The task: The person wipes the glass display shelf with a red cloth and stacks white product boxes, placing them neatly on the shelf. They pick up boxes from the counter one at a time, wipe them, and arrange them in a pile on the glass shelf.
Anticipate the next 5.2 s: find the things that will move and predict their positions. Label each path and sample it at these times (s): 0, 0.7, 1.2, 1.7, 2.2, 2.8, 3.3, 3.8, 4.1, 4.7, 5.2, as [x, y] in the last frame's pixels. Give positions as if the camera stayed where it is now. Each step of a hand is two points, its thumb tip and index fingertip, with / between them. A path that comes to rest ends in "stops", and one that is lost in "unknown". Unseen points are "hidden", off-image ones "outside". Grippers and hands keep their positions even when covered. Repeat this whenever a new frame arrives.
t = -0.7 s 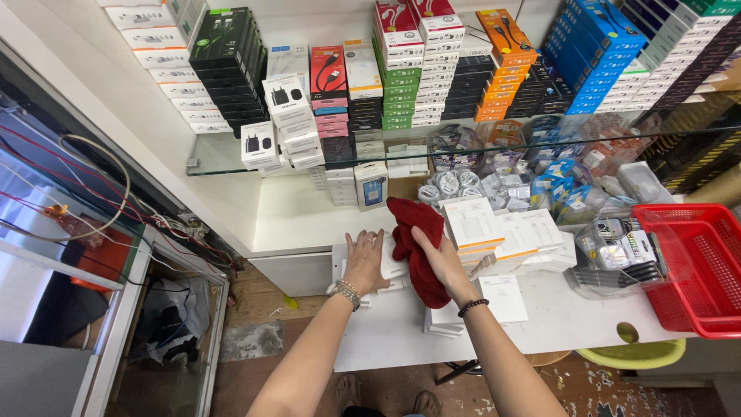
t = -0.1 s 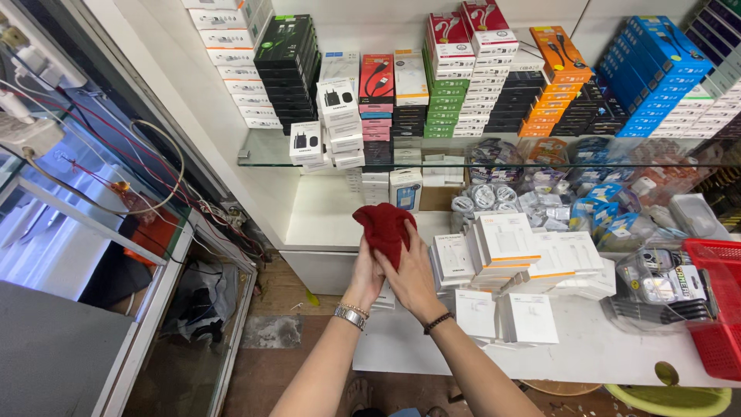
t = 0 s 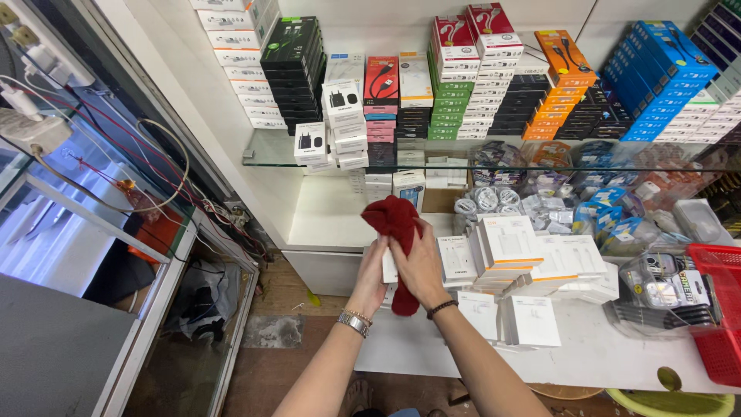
red cloth: [396, 234] [418, 217] [459, 224] [451, 247] [454, 250] [407, 216] [410, 218] [435, 214] [435, 212] [413, 221] [417, 285]
small white adapter box: [389, 266] [406, 258] [388, 274] [383, 284] stops
small white adapter box: hidden hidden [421, 281] [421, 281] [424, 269] [398, 248] [402, 237] [409, 239] [407, 239] [386, 225] [373, 255]
left hand: [383, 242]/[391, 236] [403, 248]/[405, 249] [385, 266]/[371, 264] [413, 306]/[416, 255] [412, 292]/[419, 244] [392, 224]/[398, 216] [408, 241]/[403, 224] [414, 240]/[405, 220] [400, 222]/[400, 216] [380, 215]/[377, 216] [369, 237]/[364, 238]
right hand: [391, 243]/[404, 226] [433, 220]/[411, 223] [451, 212]/[450, 212] [439, 244]/[444, 241] [445, 242]/[451, 240] [402, 242]/[412, 223] [409, 218]/[406, 213] [438, 207]/[433, 202] [430, 207]/[423, 201] [406, 219]/[411, 212] [408, 259]/[413, 260]

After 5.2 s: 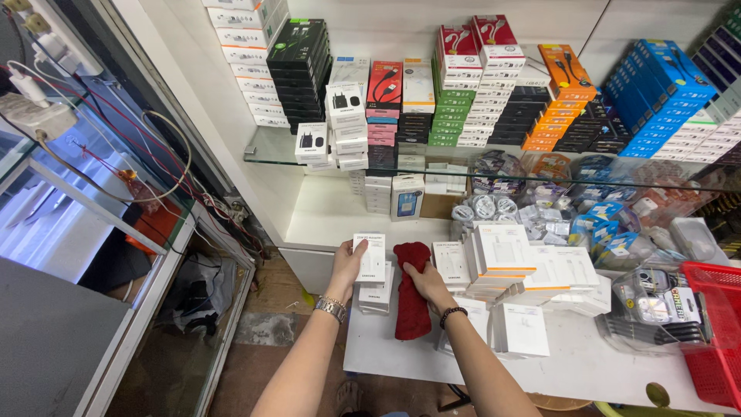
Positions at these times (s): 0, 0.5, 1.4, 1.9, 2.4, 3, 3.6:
small white adapter box: [375, 291] [375, 291] [374, 288] [320, 249] [309, 226] [310, 192] [315, 187]
small white adapter box: [369, 257] [379, 280] [387, 279] [333, 240] [320, 220] [316, 187] [315, 179]
left hand: [366, 239]/[362, 240] [375, 260]/[366, 256] [384, 284]/[391, 287] [327, 246]/[329, 246] [308, 223]/[317, 231] [309, 191]/[318, 193] [312, 190]/[322, 189]
right hand: [404, 263]/[409, 264] [401, 273]/[407, 269] [386, 292]/[392, 287] [343, 255]/[346, 249] [321, 220]/[321, 227] [314, 189]/[325, 190] [318, 180]/[332, 182]

